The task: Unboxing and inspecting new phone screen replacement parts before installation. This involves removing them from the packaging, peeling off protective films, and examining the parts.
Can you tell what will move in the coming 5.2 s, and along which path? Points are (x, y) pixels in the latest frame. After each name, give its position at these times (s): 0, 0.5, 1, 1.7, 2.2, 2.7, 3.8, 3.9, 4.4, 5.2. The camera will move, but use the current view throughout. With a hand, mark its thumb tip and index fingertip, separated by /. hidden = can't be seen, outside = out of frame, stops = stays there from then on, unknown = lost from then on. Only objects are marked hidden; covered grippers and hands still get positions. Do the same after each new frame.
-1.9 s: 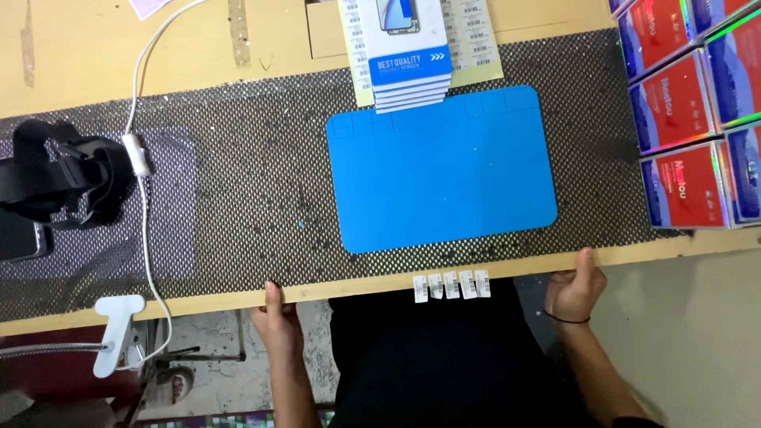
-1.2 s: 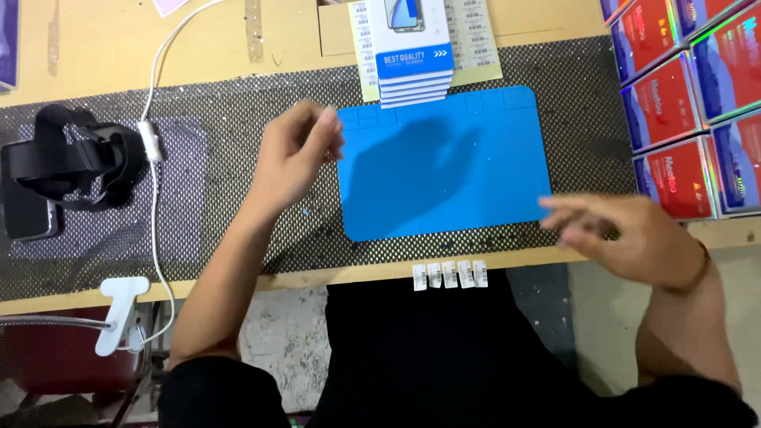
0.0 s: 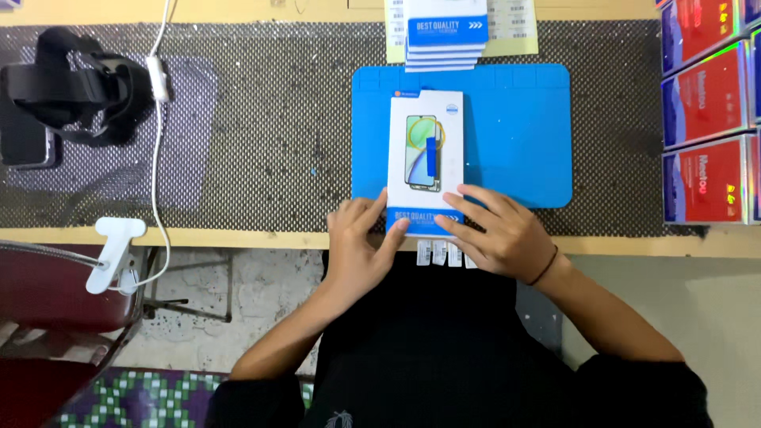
white and blue screen box: (426, 162) (427, 163) (428, 95) (431, 88) (429, 89) (429, 91) (422, 87) (424, 86) (426, 68) (426, 68)
black Sunshine foam insert: hidden hidden (428, 161) (433, 156) (547, 124) stops
replacement phone screen: hidden hidden hidden hidden (431, 160) (431, 160) (472, 88) (495, 71) (445, 141) (432, 149)
clear printed protective film: hidden hidden hidden hidden (431, 157) (431, 157) (472, 86) (496, 69) (446, 139) (432, 148)
left hand: (408, 226)/(389, 193) (412, 245)/(390, 204) (419, 236)/(389, 200) (433, 244)/(379, 150) (428, 213)/(398, 142) (437, 247)/(409, 152) (438, 249)/(438, 190) (434, 242)/(436, 181) (440, 205)/(432, 162) (439, 208)/(430, 168)
right hand: (447, 235)/(437, 221) (453, 228)/(447, 204) (440, 50)/outside (443, 108)/(448, 95) (538, 67)/(541, 54) (435, 132)/(438, 104) (509, 55)/(522, 30) (536, 41)/(550, 17) (476, 98)/(480, 67) (456, 97)/(457, 84)

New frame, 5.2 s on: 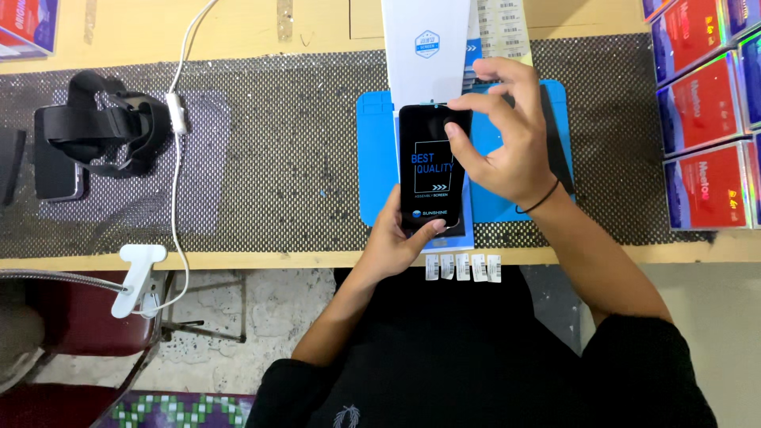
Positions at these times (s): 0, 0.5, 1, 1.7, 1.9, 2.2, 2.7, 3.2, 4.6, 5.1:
clear printed protective film: (433, 166) (428, 175) (432, 223) (483, 226) stops
left hand: (443, 223)/(433, 185) (438, 221)/(421, 188) (432, 225)/(411, 190) (433, 225)/(410, 182) (431, 225)/(407, 179) (430, 228)/(407, 179) (426, 226)/(402, 175) (425, 227)/(402, 177) (427, 231)/(406, 187) (425, 228)/(404, 186)
right hand: (453, 119)/(453, 107) (440, 158)/(445, 160) (464, 269)/(471, 265) (548, 240)/(552, 231) (553, 233)/(555, 226) (551, 231)/(552, 224) (548, 229)/(550, 225) (549, 233)/(552, 227) (542, 236)/(548, 233) (542, 236)/(546, 232)

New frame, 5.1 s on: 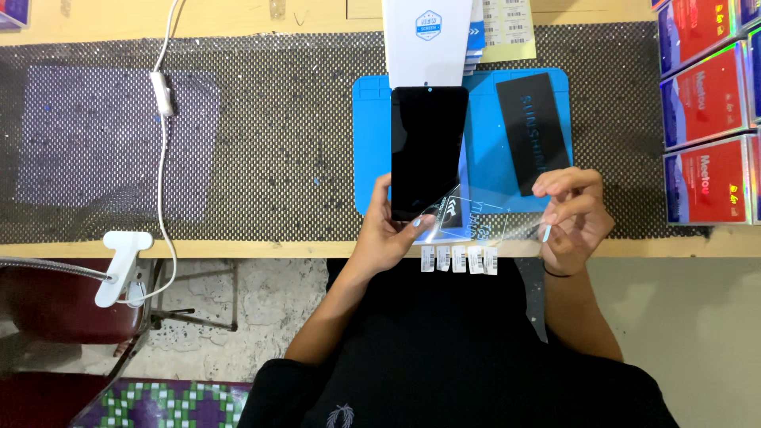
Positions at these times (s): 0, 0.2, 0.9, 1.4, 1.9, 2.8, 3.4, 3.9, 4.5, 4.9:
clear printed protective film: (485, 218) (485, 216) (483, 213) (484, 212) (483, 212) (482, 211) (480, 211) (483, 210) (484, 209) (455, 247)
right hand: (545, 227)/(550, 223) (545, 227)/(549, 223) (549, 215)/(550, 213) (549, 215)/(551, 213) (548, 215)/(550, 213) (548, 218)/(550, 214) (547, 218)/(548, 214) (549, 218)/(551, 212) (557, 212)/(555, 209) (480, 297)/(494, 285)

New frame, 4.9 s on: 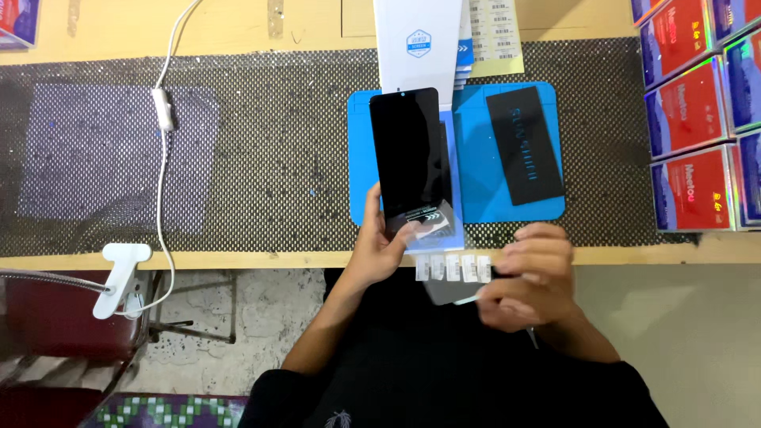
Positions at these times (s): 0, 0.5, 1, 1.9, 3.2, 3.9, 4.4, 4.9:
replacement phone screen: (411, 159) (414, 157) (425, 165) (425, 169) (420, 162) (425, 166) stops
clear printed protective film: (446, 256) (394, 251) (391, 259) (389, 256) (403, 272) (451, 213) (434, 204) (434, 197)
left hand: (414, 224)/(392, 176) (419, 219)/(396, 165) (426, 227)/(410, 175) (424, 230)/(410, 182) (423, 223)/(400, 170) (423, 229)/(405, 174) (424, 231)/(407, 179) (426, 231)/(412, 182)
right hand: (471, 305)/(485, 293) (358, 305)/(363, 301) (342, 313)/(346, 307) (339, 324)/(348, 314) (415, 321)/(423, 312) (505, 198)/(509, 198) (471, 176)/(473, 177) (473, 151)/(474, 156)

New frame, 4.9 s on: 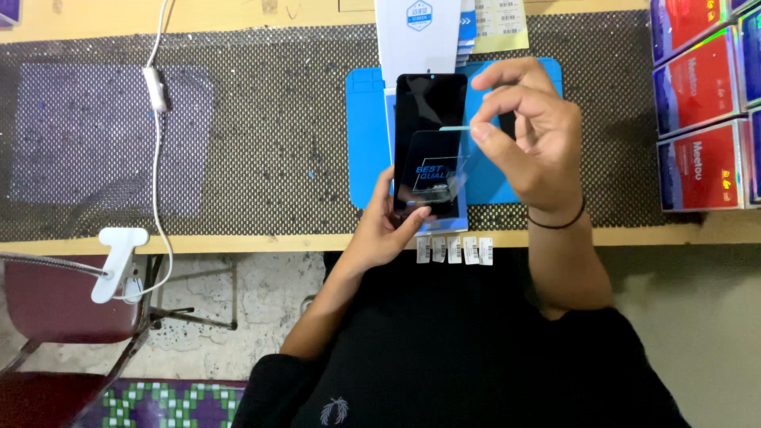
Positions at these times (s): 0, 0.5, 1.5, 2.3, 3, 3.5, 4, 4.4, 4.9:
clear printed protective film: (435, 171) (427, 143) (426, 137) (429, 143) (428, 139) (429, 139) (433, 143) (434, 145) (426, 144)
right hand: (476, 122)/(477, 127) (506, 78)/(506, 85) (445, 203)/(430, 201) (437, 201)/(427, 200) (443, 190)/(429, 188) (446, 150)/(430, 149) (454, 100)/(439, 93) (478, 74)/(463, 47) (460, 155)/(459, 124)

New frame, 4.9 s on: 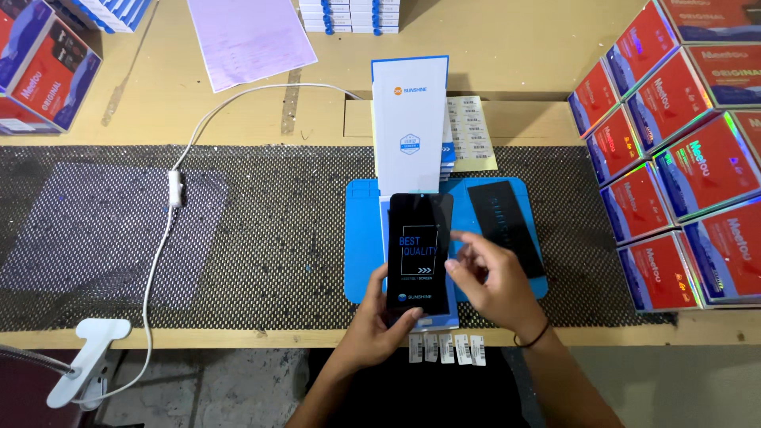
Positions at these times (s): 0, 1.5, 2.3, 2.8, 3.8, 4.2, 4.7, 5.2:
left hand: (420, 311)/(404, 258) (395, 256)/(404, 270) (386, 212)/(389, 224) (437, 286)/(400, 232) (410, 283)/(404, 255) (415, 283)/(374, 245) (418, 282)/(394, 261) (411, 279)/(392, 270)
right hand: (449, 263)/(446, 236) (435, 281)/(434, 298) (434, 287)/(425, 298) (443, 286)/(444, 295) (433, 294)/(429, 263) (419, 294)/(413, 266) stops

